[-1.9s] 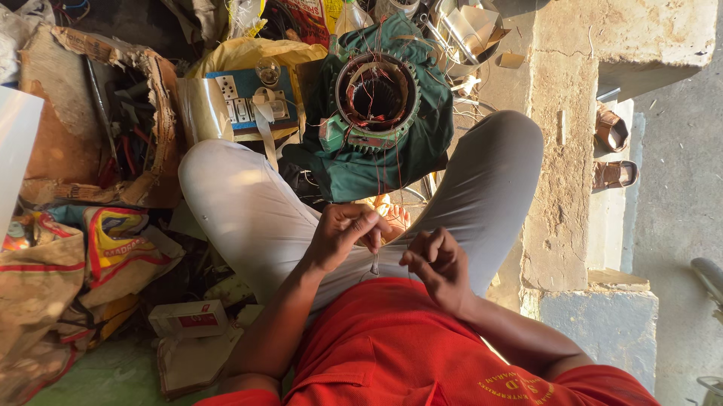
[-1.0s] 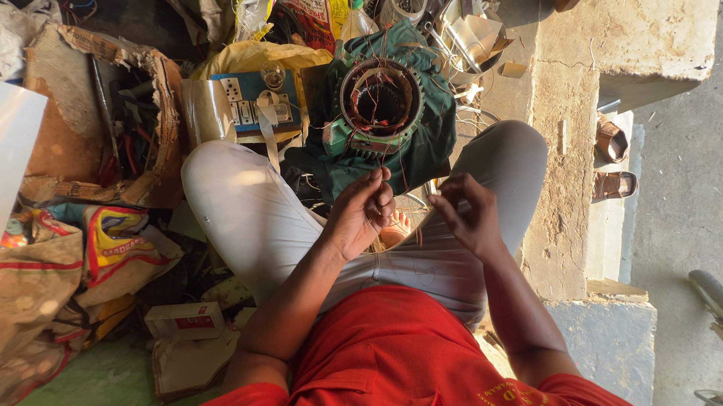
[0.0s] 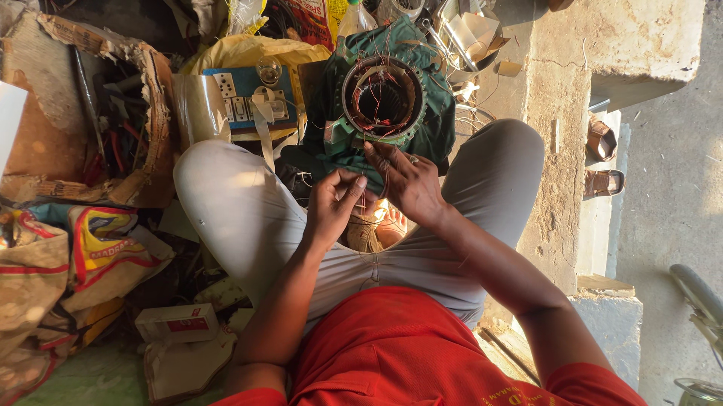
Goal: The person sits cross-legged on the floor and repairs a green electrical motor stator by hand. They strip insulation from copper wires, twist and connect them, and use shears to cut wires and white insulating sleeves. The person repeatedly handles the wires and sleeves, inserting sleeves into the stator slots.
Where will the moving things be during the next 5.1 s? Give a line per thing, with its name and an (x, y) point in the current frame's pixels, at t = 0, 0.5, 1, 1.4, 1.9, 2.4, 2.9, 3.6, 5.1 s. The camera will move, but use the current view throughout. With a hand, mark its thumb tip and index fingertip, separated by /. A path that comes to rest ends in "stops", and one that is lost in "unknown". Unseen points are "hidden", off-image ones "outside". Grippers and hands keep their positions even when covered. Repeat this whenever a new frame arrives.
thin copper lead wires: (365, 180) (367, 171) (364, 166) (363, 163) (362, 152) (369, 159) (381, 158) stops
left hand: (363, 179)/(366, 185) (368, 182)/(365, 186) (366, 168)/(360, 169) (366, 168)/(363, 161) (335, 150)/(329, 137) (341, 132)/(341, 118) (334, 101)/(334, 96) (339, 89)/(372, 69) (372, 99)/(371, 79)
right hand: (371, 184)/(367, 145) (378, 157)/(375, 143) (399, 147)/(401, 139) (400, 148)/(406, 143) (410, 142)/(414, 123) (398, 163)/(396, 142) (396, 164)/(397, 147) (405, 154)/(408, 146) (423, 85)/(425, 75)

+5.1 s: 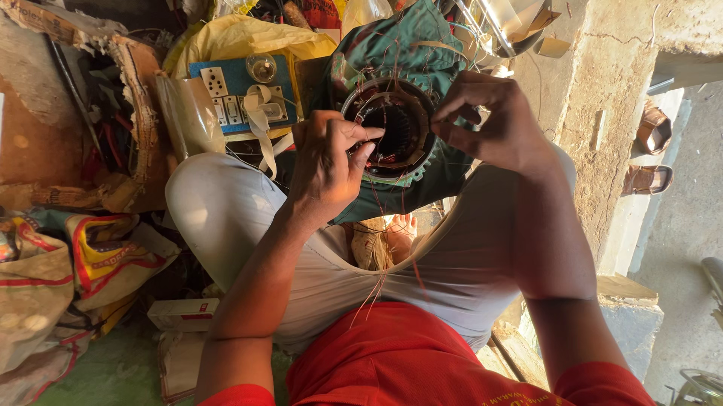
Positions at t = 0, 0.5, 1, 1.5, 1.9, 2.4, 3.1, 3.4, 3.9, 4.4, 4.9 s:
thin copper lead wires: (378, 203) (378, 203) (378, 203) (378, 203) (378, 203) (378, 203) (376, 201) (369, 194) (376, 184) (320, 189) (353, 205)
left hand: (372, 146)/(370, 128) (377, 156)/(370, 135) (372, 151)/(373, 135) (384, 157)/(390, 135) (367, 159)/(360, 159) (354, 172)/(365, 155) (348, 223)/(355, 204) (351, 206)/(344, 193) (374, 195)/(355, 160) (349, 178)/(349, 162) (369, 193)/(378, 185)
right hand: (435, 130)/(437, 122) (445, 152)/(444, 145) (458, 169)/(461, 155) (447, 180)/(447, 181) (431, 42)/(443, 16) (442, 154)/(447, 127) (426, 212)/(423, 197) (426, 202)/(424, 186) (423, 183)/(432, 161) (372, 176)/(374, 152) (378, 189)/(382, 174)

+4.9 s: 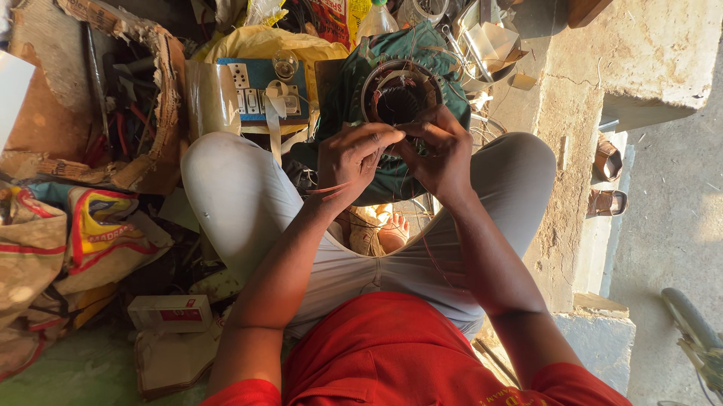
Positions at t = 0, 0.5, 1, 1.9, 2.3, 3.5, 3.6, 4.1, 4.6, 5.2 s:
left hand: (389, 142)/(400, 129) (397, 176)/(395, 172) (381, 144)/(404, 156) (398, 161)/(400, 155) (383, 165)/(395, 162) (377, 180)/(377, 182) (378, 185)/(380, 192) (348, 172)/(363, 178) (356, 190)/(363, 198) (359, 180)/(353, 166)
right hand: (394, 144)/(400, 126) (399, 173)/(403, 172) (376, 237)/(363, 215) (422, 302)/(405, 257) (494, 203)/(509, 181) (409, 197)/(414, 188) (407, 187)/(412, 177) (402, 157)/(416, 136) (386, 171)/(389, 155) (403, 163)/(412, 153)

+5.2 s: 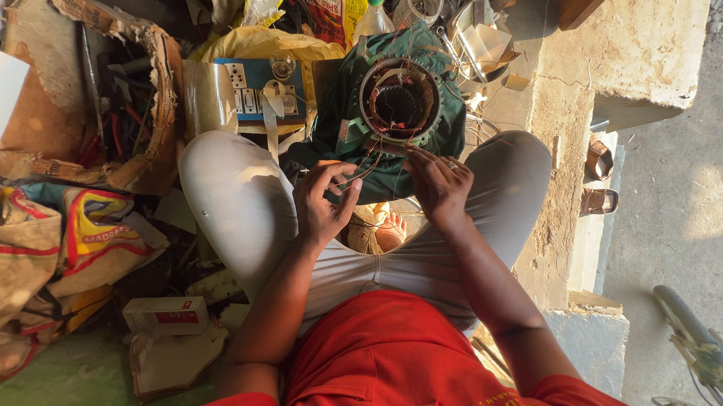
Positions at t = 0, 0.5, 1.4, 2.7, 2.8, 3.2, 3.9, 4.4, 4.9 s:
thin copper lead wires: (364, 171) (376, 159) (364, 181) (386, 195) (384, 200) (380, 216) (374, 178) (394, 173) (392, 170)
left hand: (359, 181)/(353, 167) (380, 160)/(369, 142) (354, 184)/(366, 194) (383, 204)/(395, 205) (378, 215)/(392, 219) (354, 246)/(363, 245) (371, 164)/(355, 145) (408, 162)/(429, 174) (387, 170)/(389, 190)
right hand: (402, 163)/(411, 153) (388, 170)/(392, 157) (385, 217)/(369, 204) (383, 277)/(370, 273) (407, 238)/(398, 225) (397, 225)/(373, 207) (352, 307)/(319, 304) (380, 306)/(358, 305) (410, 180)/(401, 173)

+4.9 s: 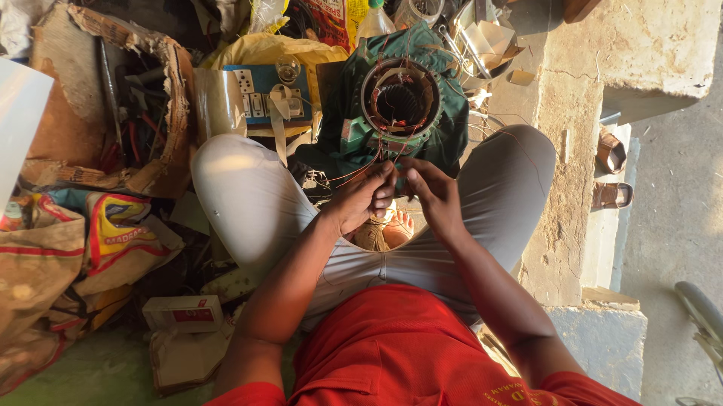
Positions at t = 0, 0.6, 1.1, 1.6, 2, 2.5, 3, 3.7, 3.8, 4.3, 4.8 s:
thin copper lead wires: (391, 165) (375, 168) (374, 176) (377, 177) (377, 180) (371, 185) (391, 185) (375, 193) (370, 194) (362, 196) (352, 193)
left hand: (386, 164)/(389, 184) (366, 181)/(366, 202) (361, 199)/(376, 208) (361, 214)/(370, 217) (361, 217)/(359, 214) (365, 219)/(366, 215) (363, 216)/(367, 215) (364, 217)/(368, 215) (364, 218)/(369, 216) (359, 220)/(363, 223) (356, 218)/(358, 216)
right hand: (409, 174)/(401, 167) (381, 170)/(369, 166) (379, 170)/(370, 170) (378, 168)/(370, 166) (378, 167)/(370, 165) (425, 199)/(430, 181) (495, 230)/(490, 233) (423, 226)/(422, 226) (424, 227)/(423, 225) (442, 226)/(439, 222) (620, 227)/(653, 216)

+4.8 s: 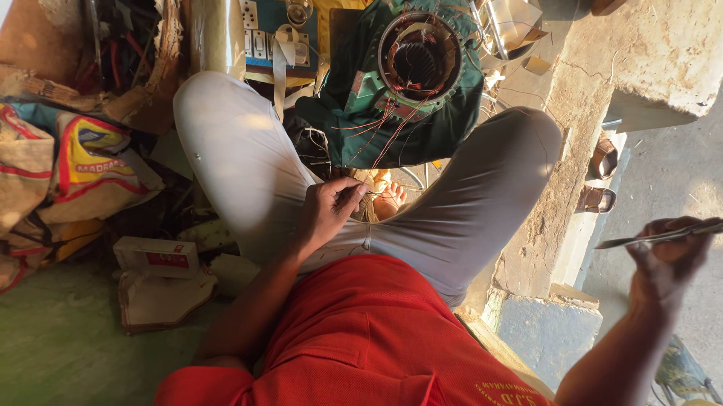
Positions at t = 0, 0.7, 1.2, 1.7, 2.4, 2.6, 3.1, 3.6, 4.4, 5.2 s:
metal shears: (667, 236) (433, 233) (377, 202) (375, 201) (450, 256) (513, 225) (660, 211) hidden hidden hidden
thin copper lead wires: (377, 160) (368, 163) (368, 166) (367, 164) (404, 142) (404, 142) (404, 142) (399, 120) (365, 143) (357, 138)
left hand: (365, 188)/(366, 187) (359, 189)/(360, 189) (359, 194)/(359, 194) (354, 191)/(357, 190) (399, 248)/(407, 253) (483, 240)/(493, 236) (433, 161)/(439, 148) (401, 122)/(398, 107) (345, 158)/(341, 158) (336, 134)/(340, 135)
right hand: (622, 237)/(656, 231) (445, 292)/(445, 241) (390, 247)/(382, 210) (394, 243)/(378, 206) (490, 305)/(444, 241) (484, 260)/(496, 229) (608, 222)/(638, 231) (476, 211)/(478, 209) (446, 215)/(448, 213) (570, 201)/(570, 205)

